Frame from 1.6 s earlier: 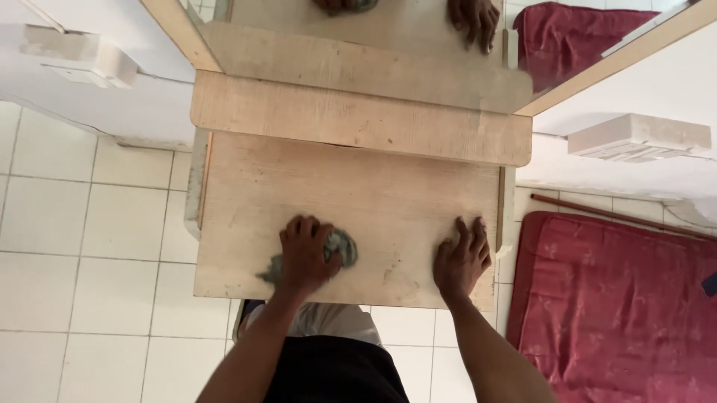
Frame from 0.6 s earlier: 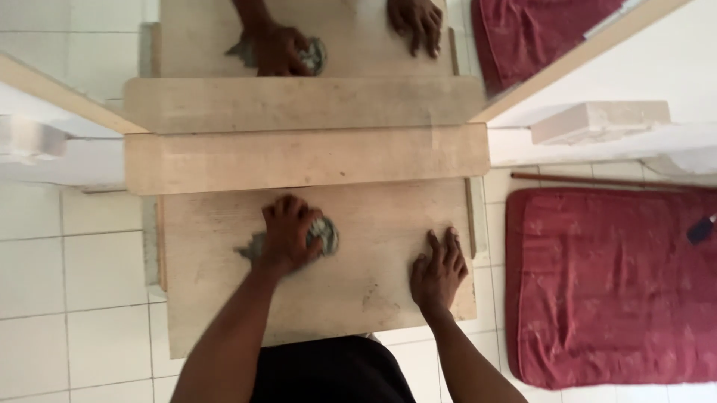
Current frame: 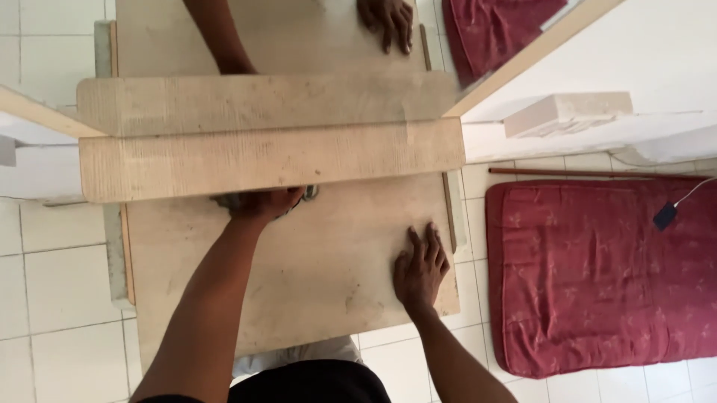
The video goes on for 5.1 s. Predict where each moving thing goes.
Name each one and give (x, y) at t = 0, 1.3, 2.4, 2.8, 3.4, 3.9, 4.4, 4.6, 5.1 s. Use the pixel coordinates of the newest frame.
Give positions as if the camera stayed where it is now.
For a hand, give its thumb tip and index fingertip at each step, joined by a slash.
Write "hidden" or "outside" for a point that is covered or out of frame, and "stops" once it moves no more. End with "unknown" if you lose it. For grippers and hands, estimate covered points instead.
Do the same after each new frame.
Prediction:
grey-green cleaning cloth: (280, 198) (310, 225) (283, 321) (275, 251) (271, 251) (233, 344) (210, 233) (214, 223) (232, 264)
left hand: (303, 189)/(293, 171) (326, 231)/(325, 201) (297, 313)/(301, 305) (290, 243)/(293, 233) (282, 237)/(279, 224) (242, 329)/(248, 325) (217, 219)/(222, 212) (225, 206)/(211, 183) (242, 252)/(236, 233)

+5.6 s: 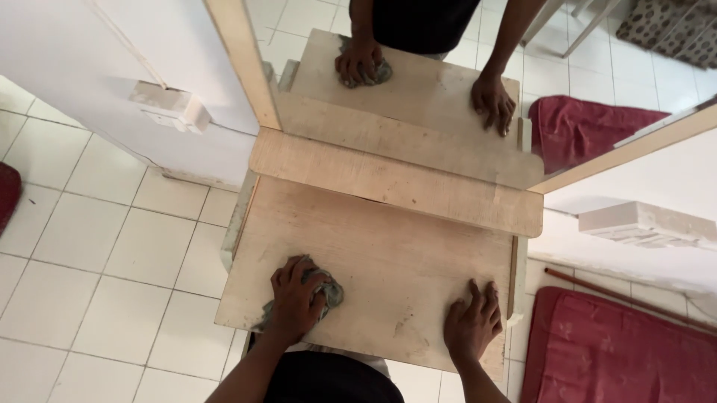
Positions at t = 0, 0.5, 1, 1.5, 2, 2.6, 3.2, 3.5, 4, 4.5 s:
grey-green cleaning cloth: (311, 296) (314, 220) (307, 213) (320, 292) (329, 265) (302, 211) (329, 297) (339, 283) (359, 224) (394, 266)
left hand: (321, 293)/(326, 279) (332, 203)/(327, 188) (334, 189)/(326, 175) (333, 295)/(338, 276) (339, 267)/(344, 253) (337, 190)/(331, 174) (343, 296)/(342, 276) (352, 287)/(353, 268) (379, 217)/(374, 200) (409, 271)/(407, 250)

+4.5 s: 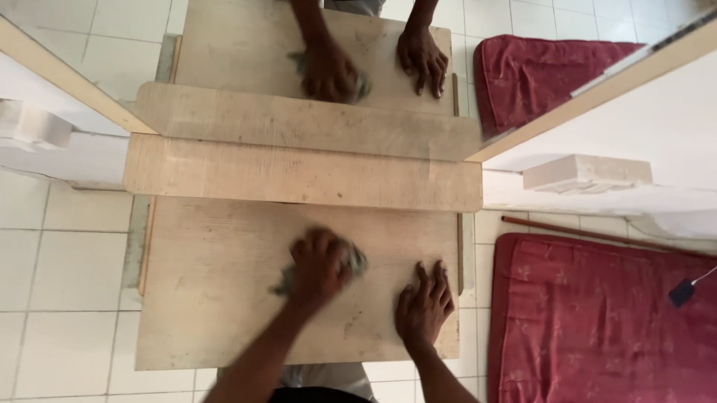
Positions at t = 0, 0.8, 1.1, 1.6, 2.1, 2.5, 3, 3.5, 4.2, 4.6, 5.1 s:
grey-green cleaning cloth: (332, 264) (297, 288) (297, 261) (300, 213) (246, 317) (227, 259) (204, 231) (225, 289) (200, 225) (195, 226) (247, 302)
left hand: (349, 267)/(344, 245) (305, 296)/(315, 277) (307, 270)/(315, 250) (322, 204)/(313, 185) (262, 315)/(262, 296) (245, 254)/(240, 235) (215, 196)/(192, 181) (235, 282)/(228, 262) (209, 206)/(184, 183) (205, 193)/(191, 185) (259, 298)/(248, 271)

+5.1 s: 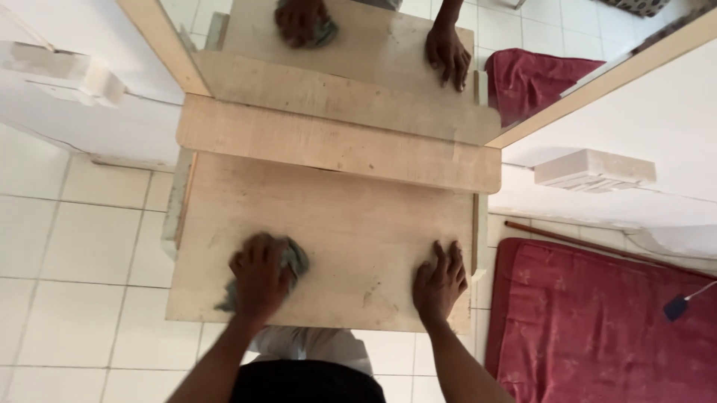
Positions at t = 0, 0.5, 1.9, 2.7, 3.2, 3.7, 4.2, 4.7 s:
grey-green cleaning cloth: (276, 270) (301, 281) (363, 205) (293, 298) (279, 229) (261, 194) (265, 283) (265, 286)
left hand: (286, 268)/(279, 241) (313, 284)/(310, 257) (387, 185)/(378, 175) (305, 310)/(312, 283) (289, 232)/(293, 209) (275, 187)/(262, 162) (279, 276)/(268, 255) (275, 287)/(268, 261)
right hand: (425, 265)/(438, 242) (427, 266)/(440, 245) (427, 267)/(440, 245) (430, 271)/(444, 249) (431, 269)/(444, 248) (432, 267)/(445, 246) (424, 272)/(442, 253) (423, 277)/(441, 258)

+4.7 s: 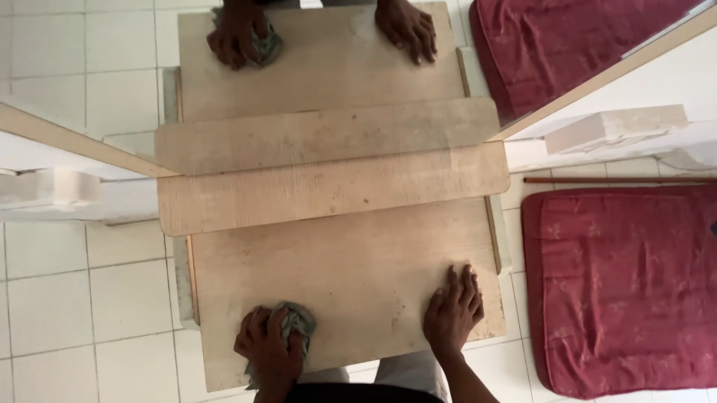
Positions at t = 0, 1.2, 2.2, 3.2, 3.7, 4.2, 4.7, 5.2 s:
grey-green cleaning cloth: (285, 335) (255, 305) (261, 263) (280, 332) (297, 321) (459, 308) (467, 324) (478, 259)
left hand: (295, 332)/(281, 309) (261, 290)/(241, 284) (275, 250)/(255, 235) (296, 330)/(284, 308) (309, 314)/(294, 297) (422, 278)/(428, 268) (249, 299)/(235, 296) (250, 301)/(239, 301)
right hand: (441, 289)/(456, 265) (440, 281)/(457, 257) (445, 287)/(459, 264) (444, 286)/(460, 264) (442, 286)/(458, 263) (439, 303)/(440, 286) (440, 301)/(449, 294) (452, 230)/(456, 226)

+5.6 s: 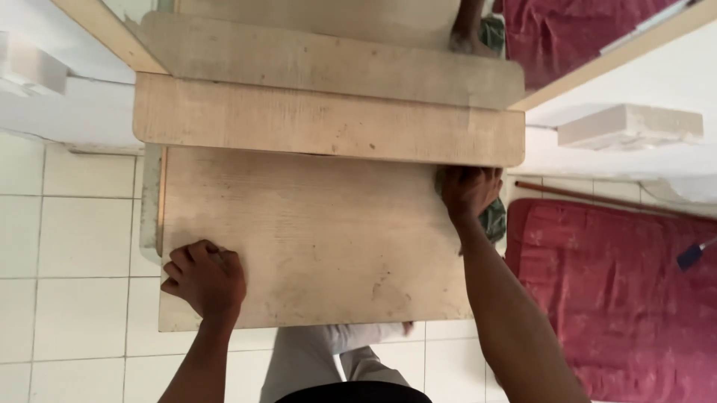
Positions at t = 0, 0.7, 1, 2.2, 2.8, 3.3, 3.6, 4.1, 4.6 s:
grey-green cleaning cloth: (478, 207) (410, 290) (416, 216) (409, 300) (414, 180) (384, 236) (393, 308) (411, 282) (420, 191)
right hand: (455, 159)/(468, 152) (383, 259)/(385, 255) (388, 176)/(392, 175) (378, 269)/(386, 266) (370, 146)/(391, 133) (350, 204)/(359, 199) (358, 280)/(365, 276) (380, 248)/(387, 246) (379, 163)/(398, 150)

